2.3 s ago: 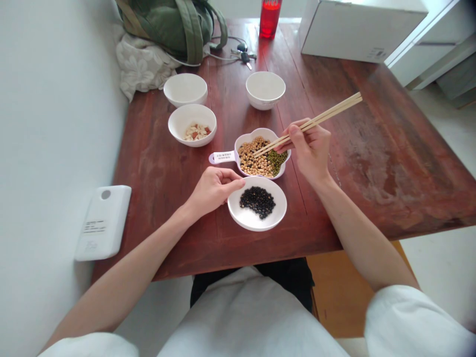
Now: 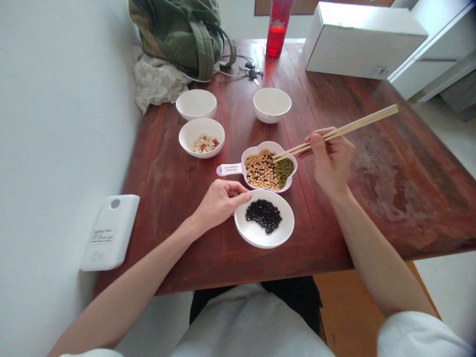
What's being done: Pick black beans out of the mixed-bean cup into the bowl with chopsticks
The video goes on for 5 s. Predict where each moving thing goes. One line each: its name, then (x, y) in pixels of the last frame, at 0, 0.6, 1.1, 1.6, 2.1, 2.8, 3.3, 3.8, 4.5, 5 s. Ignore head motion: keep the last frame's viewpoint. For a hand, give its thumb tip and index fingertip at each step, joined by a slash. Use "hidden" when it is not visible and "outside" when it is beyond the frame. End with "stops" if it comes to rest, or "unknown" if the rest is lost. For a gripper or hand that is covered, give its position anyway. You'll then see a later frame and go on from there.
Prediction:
pair of wooden chopsticks: (335, 133) (317, 140) (313, 142) (316, 141) (326, 136) (314, 142) (319, 140) (328, 136) (314, 143) (314, 144)
right hand: (316, 134)/(307, 142) (299, 142)/(294, 146) (297, 143)/(292, 147) (297, 143)/(291, 148) (308, 138)/(300, 144) (298, 142)/(292, 147) (306, 141)/(297, 146) (308, 138)/(302, 143) (294, 146)/(290, 150) (294, 147)/(288, 150)

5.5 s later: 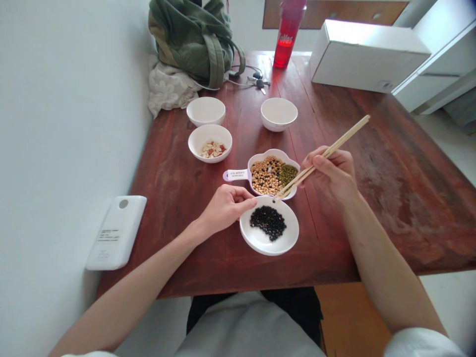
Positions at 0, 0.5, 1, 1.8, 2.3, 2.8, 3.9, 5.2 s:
pair of wooden chopsticks: (323, 158) (315, 154) (312, 155) (326, 153) (311, 161) (308, 163) (309, 167) (321, 156)
right hand: (312, 158)/(307, 165) (300, 156)/(294, 160) (298, 158)/(292, 162) (313, 155)/(306, 161) (292, 167)/(288, 168) (289, 170)/(285, 172) (288, 174)/(285, 177) (312, 159)/(306, 165)

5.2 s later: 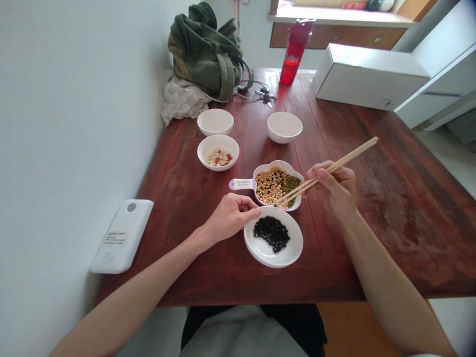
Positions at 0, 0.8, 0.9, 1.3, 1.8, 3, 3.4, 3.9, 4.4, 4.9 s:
pair of wooden chopsticks: (327, 171) (331, 171) (326, 172) (335, 170) (333, 175) (341, 185) (339, 187) stops
right hand: (318, 173)/(312, 178) (312, 173)/(305, 182) (307, 177)/(301, 184) (316, 175)/(309, 184) (308, 182)/(305, 188) (327, 170)/(309, 196) (322, 174)/(308, 197) (317, 178)/(307, 197) (308, 183)/(309, 198) (308, 180)/(308, 199)

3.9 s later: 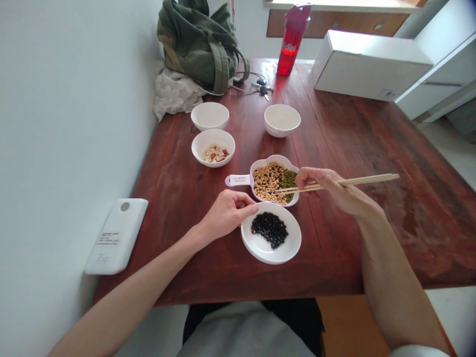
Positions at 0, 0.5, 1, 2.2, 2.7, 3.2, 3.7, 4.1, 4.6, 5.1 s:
pair of wooden chopsticks: (336, 183) (337, 186) (337, 185) (330, 183) (331, 184) (328, 185) (328, 185) (330, 181) (344, 177) (331, 182)
right hand: (315, 172)/(305, 192) (305, 177)/(307, 193) (305, 174)/(306, 194) (304, 172)/(300, 191) (307, 171)/(300, 191) (303, 174)/(298, 192) (302, 174)/(297, 192) (308, 168)/(300, 190) (320, 163)/(308, 187) (315, 165)/(300, 190)

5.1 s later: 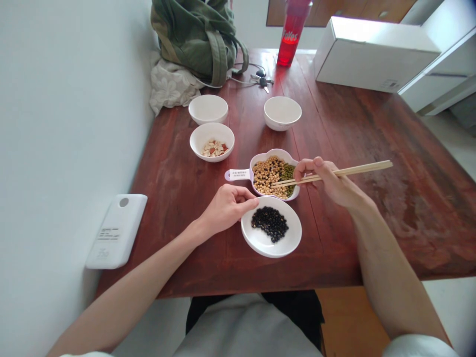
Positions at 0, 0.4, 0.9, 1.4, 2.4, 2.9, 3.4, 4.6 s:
pair of wooden chopsticks: (332, 175) (331, 175) (328, 175) (342, 169) (343, 170) (336, 170) stops
right hand: (316, 157)/(300, 184) (312, 159)/(298, 183) (305, 162)/(298, 183) (325, 152)/(307, 179) (333, 148)/(309, 183) (328, 151)/(303, 184) (321, 153)/(302, 184) (325, 155)/(303, 186)

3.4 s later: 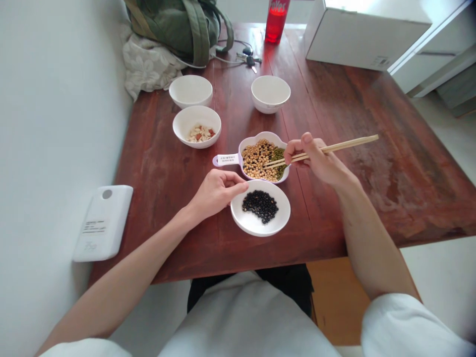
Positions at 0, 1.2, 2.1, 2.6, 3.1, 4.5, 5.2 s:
pair of wooden chopsticks: (321, 151) (321, 152) (321, 151) (324, 150) (331, 148) (320, 151) (320, 152)
right hand: (306, 132)/(290, 167) (310, 134)/(291, 168) (311, 133)/(291, 170) (320, 131)/(291, 168) (320, 127)/(294, 163) (302, 135)/(288, 167) (304, 136)/(287, 167)

